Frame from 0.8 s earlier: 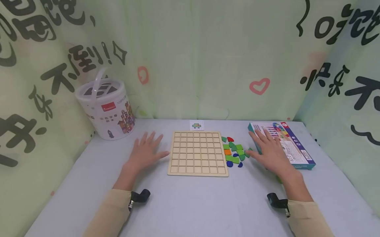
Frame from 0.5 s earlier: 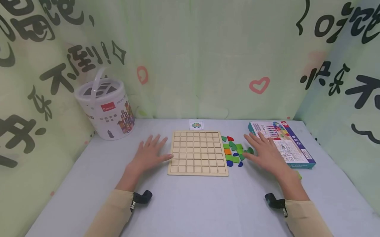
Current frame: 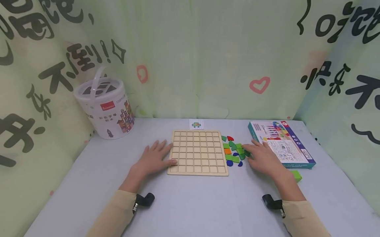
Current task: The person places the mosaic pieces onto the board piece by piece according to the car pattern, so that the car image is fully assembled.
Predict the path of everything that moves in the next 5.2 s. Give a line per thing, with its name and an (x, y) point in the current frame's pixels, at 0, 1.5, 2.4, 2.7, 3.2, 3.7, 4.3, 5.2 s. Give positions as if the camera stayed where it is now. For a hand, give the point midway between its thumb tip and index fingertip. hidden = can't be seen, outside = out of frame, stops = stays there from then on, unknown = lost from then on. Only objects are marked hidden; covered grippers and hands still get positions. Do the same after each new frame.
dark green quarter-circle tile: (247, 154) hidden (217, 143) (205, 142) (192, 142) stops
right hand: (248, 151) (250, 156) (222, 141) (209, 140) (197, 139) (195, 141) (199, 141) (228, 139)

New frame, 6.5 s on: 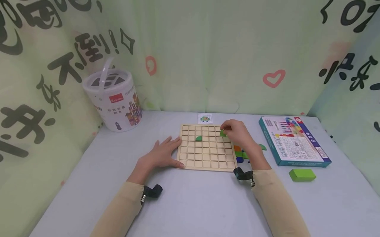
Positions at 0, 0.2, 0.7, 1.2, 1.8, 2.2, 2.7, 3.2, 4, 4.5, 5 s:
light green square tile: (223, 134) (214, 133) (205, 138) stops
dark green quarter-circle tile: (242, 140) (242, 140) (242, 140) (242, 140) hidden hidden hidden (225, 131) (213, 138) stops
right hand: (227, 130) (219, 130) (210, 135) (212, 137) (239, 133) (246, 139) (241, 133) (228, 128) (215, 133) (216, 136) (223, 132)

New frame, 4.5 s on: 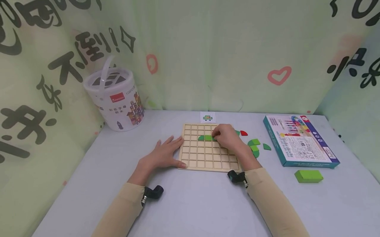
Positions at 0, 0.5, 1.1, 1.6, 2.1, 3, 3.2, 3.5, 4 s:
dark green quarter-circle tile: (238, 132) (238, 132) (237, 132) (238, 132) (238, 132) (237, 130) (226, 131) (210, 136) (194, 144)
right hand: (218, 136) (226, 131) (240, 131) (240, 133) (245, 134) (241, 133) (230, 130) (215, 134) (199, 141)

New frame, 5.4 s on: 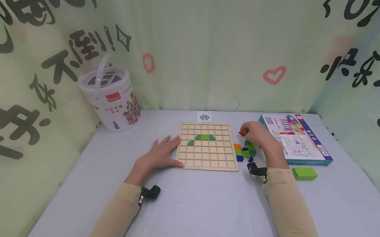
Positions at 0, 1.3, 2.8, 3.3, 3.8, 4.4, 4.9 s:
light green square tile: hidden (218, 142) (198, 143) stops
orange square tile: (237, 147) (237, 147) (237, 147) (237, 146) (236, 146) (236, 143) (217, 138)
right hand: (247, 134) (222, 142) (204, 143) (216, 138) (239, 144) (240, 142) (222, 137)

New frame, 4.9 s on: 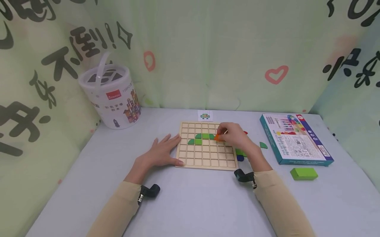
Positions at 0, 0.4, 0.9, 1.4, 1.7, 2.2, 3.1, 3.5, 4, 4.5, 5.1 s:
orange square tile: (218, 138) (206, 141) stops
red quarter-circle tile: (246, 132) (246, 132) (246, 132) (244, 132) (244, 132) (243, 133) (237, 136) (219, 137) (212, 142) stops
right hand: (223, 136) (211, 139) (211, 143) (224, 136) (237, 134) (245, 133) (241, 136) (224, 135) (218, 141) (232, 137) (249, 141)

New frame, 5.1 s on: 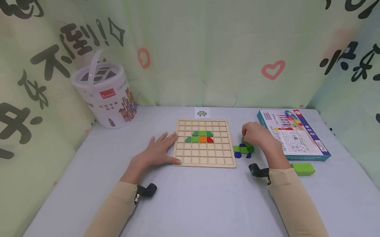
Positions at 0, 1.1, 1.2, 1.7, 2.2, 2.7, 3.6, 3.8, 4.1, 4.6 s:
dark green quarter-circle tile: (244, 140) (238, 138) (237, 138) (234, 139) (230, 139) (219, 138) (216, 138) (217, 138) (217, 138) (218, 135)
right hand: (247, 137) (242, 140) (242, 140) (245, 140) (232, 135) (223, 136) (218, 140) (219, 140) (220, 141) (221, 133)

